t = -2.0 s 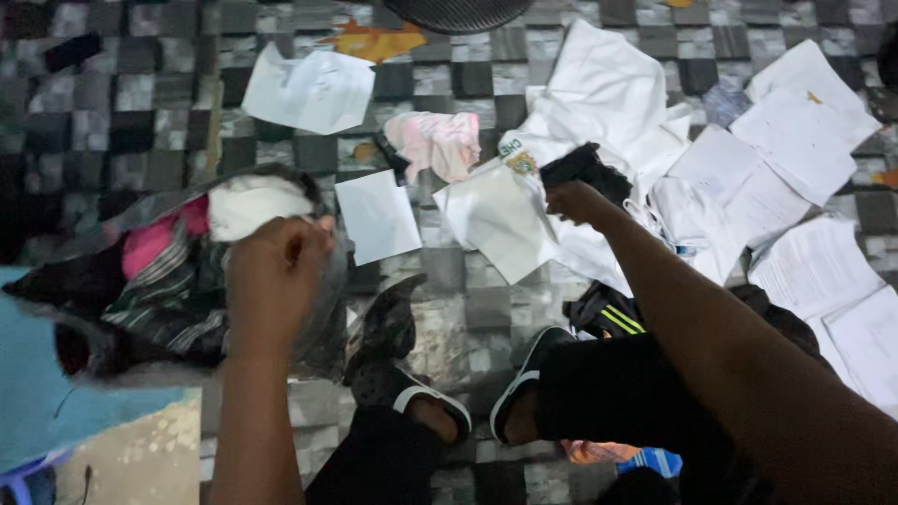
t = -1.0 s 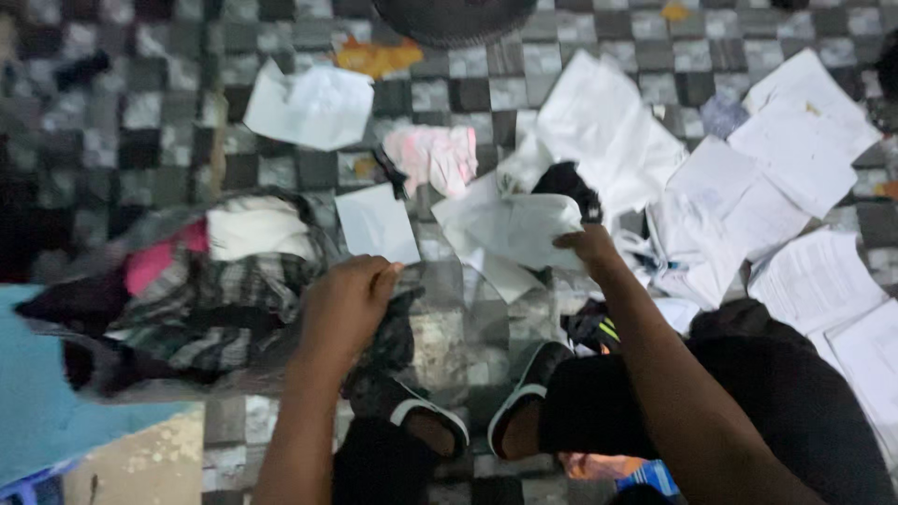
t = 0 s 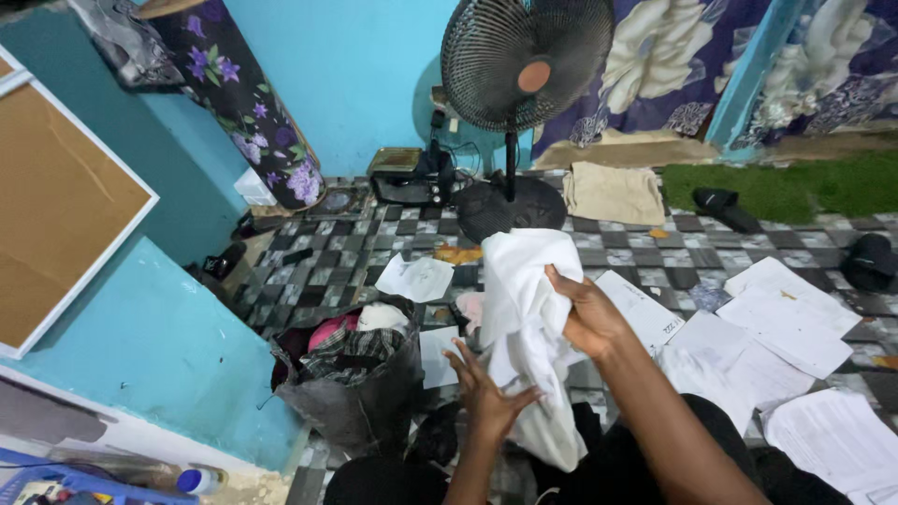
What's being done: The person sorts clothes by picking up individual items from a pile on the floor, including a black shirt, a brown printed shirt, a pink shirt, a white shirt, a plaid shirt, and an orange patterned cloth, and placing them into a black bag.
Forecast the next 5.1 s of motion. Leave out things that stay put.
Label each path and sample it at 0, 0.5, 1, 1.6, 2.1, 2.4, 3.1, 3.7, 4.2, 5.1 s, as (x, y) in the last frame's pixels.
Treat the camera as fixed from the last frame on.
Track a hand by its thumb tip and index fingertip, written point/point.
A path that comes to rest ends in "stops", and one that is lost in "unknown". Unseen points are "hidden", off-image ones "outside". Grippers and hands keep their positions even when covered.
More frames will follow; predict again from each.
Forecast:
white shirt: (530, 330) (571, 348) (520, 356) (516, 333) (555, 347) (524, 347) (501, 359) (530, 426) (458, 375) (314, 386)
large black bag: (351, 379) (351, 379) (351, 379) (351, 379) (351, 379) (351, 379) (351, 379) (351, 379) (351, 403) (369, 403)
left hand: (545, 390)/(455, 339) (520, 359)/(490, 326) (439, 312)/(452, 296) (502, 337)/(515, 325) (446, 368)/(464, 357) (446, 343)/(488, 330) (454, 345)/(426, 320) (495, 388)/(509, 364) (369, 377)/(366, 375) (291, 424)/(289, 419)
right hand: (548, 273)/(534, 265) (646, 317)/(613, 299) (627, 368)/(618, 362) (568, 347)/(528, 333) (598, 353)/(580, 329) (567, 358)/(544, 332) (594, 343)/(601, 314) (560, 424)/(538, 378) (463, 358)/(460, 351) (316, 392)/(309, 362)

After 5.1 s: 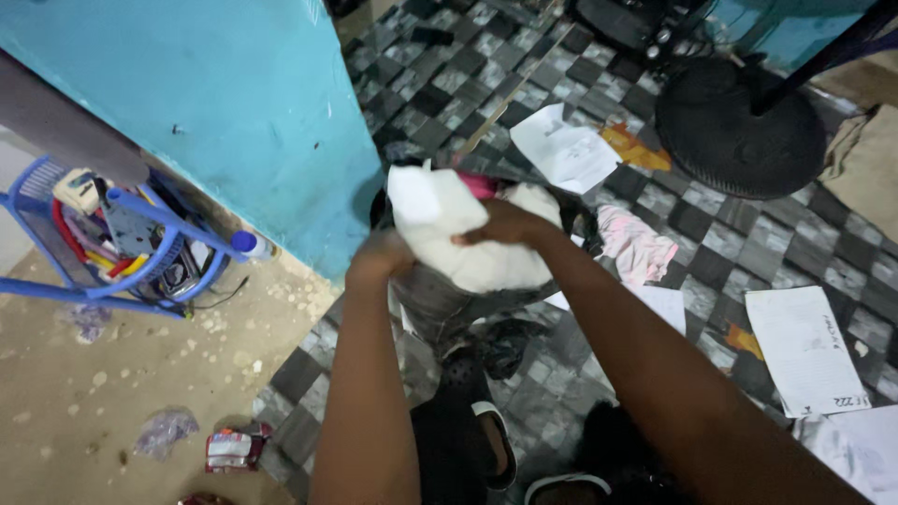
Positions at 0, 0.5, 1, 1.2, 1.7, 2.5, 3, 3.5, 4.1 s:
white shirt: (460, 236) (479, 253) (473, 251) (465, 263) (453, 287) (430, 224) (426, 226) (469, 225) (469, 225)
large black bag: (470, 260) (474, 265) (492, 253) (478, 252) (467, 250) (473, 247) (486, 251) (516, 256) (533, 266)
left hand: (410, 254)/(406, 245) (410, 208)/(395, 205) (515, 252)/(505, 248) (504, 274)/(491, 270) (412, 234)/(405, 236) (412, 214)/(392, 215) (394, 221)/(368, 204) (418, 223)/(389, 189) (536, 214)/(502, 176)
right hand: (462, 245)/(462, 200) (460, 239)/(458, 215) (484, 240)/(499, 231) (473, 263)/(489, 261) (431, 247)/(434, 235) (431, 288)/(411, 251) (445, 257)/(438, 239) (540, 347)/(545, 310) (712, 389)/(724, 362)

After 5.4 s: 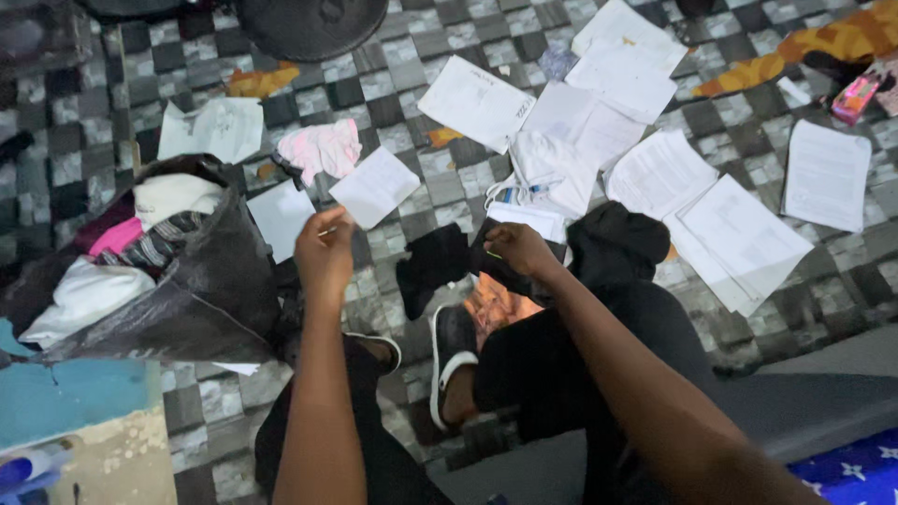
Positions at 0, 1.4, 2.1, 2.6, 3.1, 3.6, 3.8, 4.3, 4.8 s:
orange plaid cloth: (498, 304) (459, 256) (416, 212) (407, 183) (411, 204) (371, 180) (381, 160) (346, 118) (112, 287)
large black bag: (154, 274) (154, 274) (154, 274) (154, 274) (154, 274) (154, 274) (154, 274) (154, 274) (157, 302)
left hand: (350, 220)/(344, 210) (395, 224)/(388, 206) (376, 187)/(379, 197) (334, 169)/(353, 169) (331, 175)/(348, 167) (330, 159)/(341, 152) (323, 157)/(355, 136) (276, 201)/(267, 204) (202, 311)/(194, 299)
right hand: (489, 248)/(491, 242) (473, 259)/(472, 259) (472, 183)/(442, 186) (460, 184)/(435, 184) (479, 174)/(441, 175) (455, 195)/(459, 207) (424, 152)/(398, 171) (338, 134)/(339, 106) (187, 276)/(141, 277)

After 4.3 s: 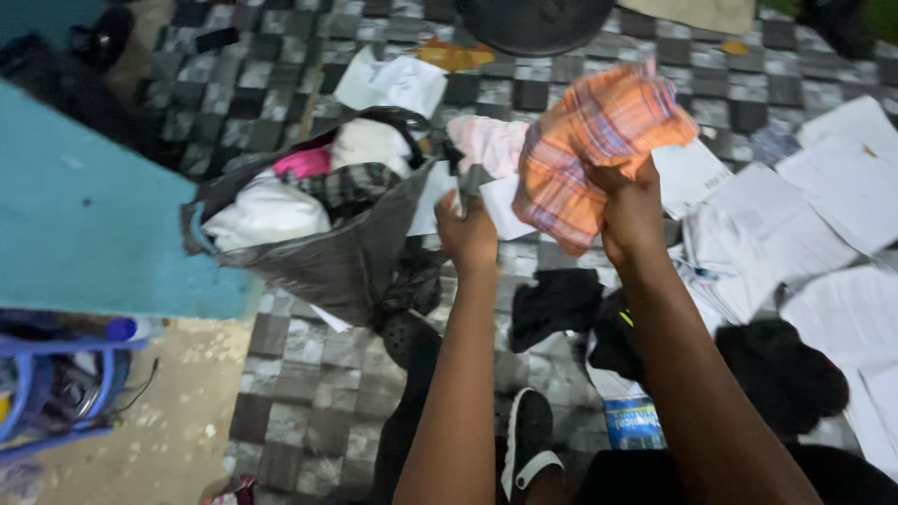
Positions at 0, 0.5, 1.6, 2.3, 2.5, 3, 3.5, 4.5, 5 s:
orange plaid cloth: (596, 147) (290, 211) (329, 184) stops
black garment with neon yellow stripes: (617, 334) (617, 334) (617, 334) (617, 334) (636, 311) (611, 272) (613, 189) (634, 190) (602, 309)
large black bag: (323, 217) (314, 237) (302, 226) (332, 190) stops
left hand: (475, 197)/(459, 194) (355, 267)/(351, 252) (336, 244)/(343, 246) (444, 194)/(446, 187) (466, 194)/(465, 189) (555, 225)/(553, 206) (597, 202)/(581, 213) (552, 212)/(528, 202) (547, 194)/(527, 196)
right hand: (590, 165)/(603, 135) (361, 231)/(326, 215) (428, 217)/(412, 210) (589, 368)/(592, 345) (605, 355)/(613, 343) (646, 284)/(647, 274) (688, 224)/(667, 211) (630, 204)/(627, 194) (592, 289)/(592, 279)

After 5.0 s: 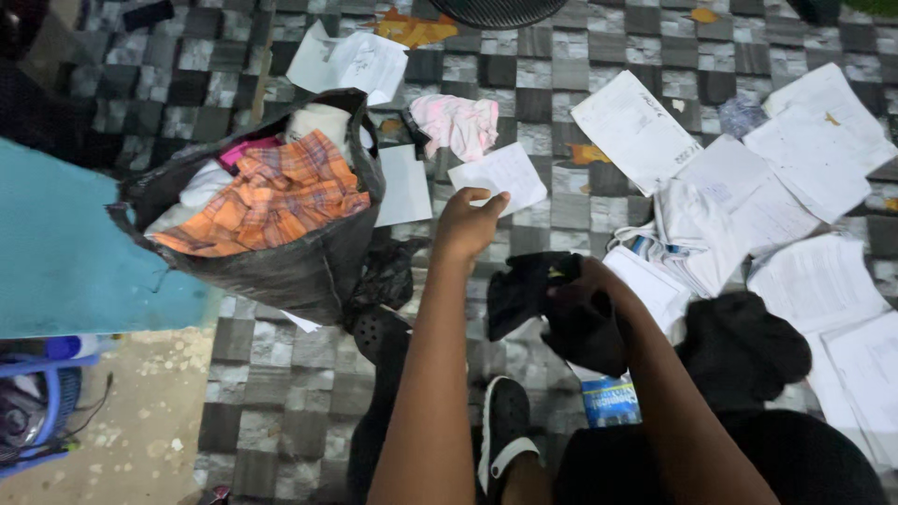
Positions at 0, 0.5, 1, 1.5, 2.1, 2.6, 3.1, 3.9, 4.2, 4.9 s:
black garment with neon yellow stripes: (578, 311) (528, 178) (428, 170) (250, 210) (188, 197) (200, 200) (217, 177) stops
small black cloth: (516, 295) (516, 295) (516, 295) (516, 295) (516, 295) (516, 295) (516, 295) (516, 295) (528, 277) (570, 243)
large black bag: (267, 217) (267, 217) (267, 217) (252, 251) (227, 254) (228, 259) (221, 257) (233, 215) stops
left hand: (508, 197)/(488, 198) (438, 162)/(462, 175) (376, 182)/(411, 167) (223, 240)/(224, 265) (196, 263)/(158, 315) (194, 280)/(165, 349) (193, 263)/(145, 326) (301, 199)/(252, 176) (334, 194)/(310, 181) (442, 186)/(430, 187)
right hand: (567, 286)/(566, 274) (545, 188)/(531, 180) (421, 224)/(434, 153) (249, 181)/(253, 191) (215, 212)/(214, 164) (205, 251)/(190, 218) (239, 222)/(229, 198) (511, 346)/(506, 323) (510, 280)/(526, 267) (578, 245)/(580, 212)

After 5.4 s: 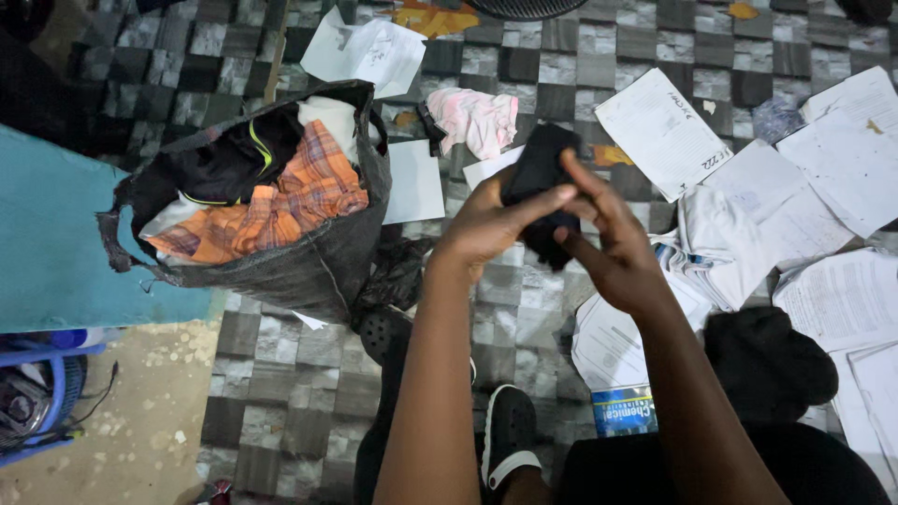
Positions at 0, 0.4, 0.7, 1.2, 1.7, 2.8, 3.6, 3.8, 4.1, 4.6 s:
small black cloth: (544, 192) (548, 178) (580, 199) (646, 215) (615, 239) (351, 175) (241, 195) stops
large black bag: (260, 208) (260, 208) (260, 208) (260, 208) (260, 208) (274, 242) (252, 216) stops
left hand: (559, 191)/(547, 184) (516, 157)/(550, 152) (560, 159)/(582, 178) (524, 174)/(510, 189) (516, 171)/(512, 189) (232, 216)/(263, 201) (345, 190)/(335, 181) (404, 189)/(401, 177) (470, 192)/(469, 184) (513, 215)/(513, 205)
right hand: (569, 237)/(591, 149) (623, 213)/(596, 202) (653, 186)/(562, 187) (685, 194)/(654, 184) (646, 218)/(630, 214) (318, 172)/(316, 166) (522, 317)/(536, 307) (568, 331)/(584, 322) (625, 318)/(648, 306) (645, 257)/(663, 231)

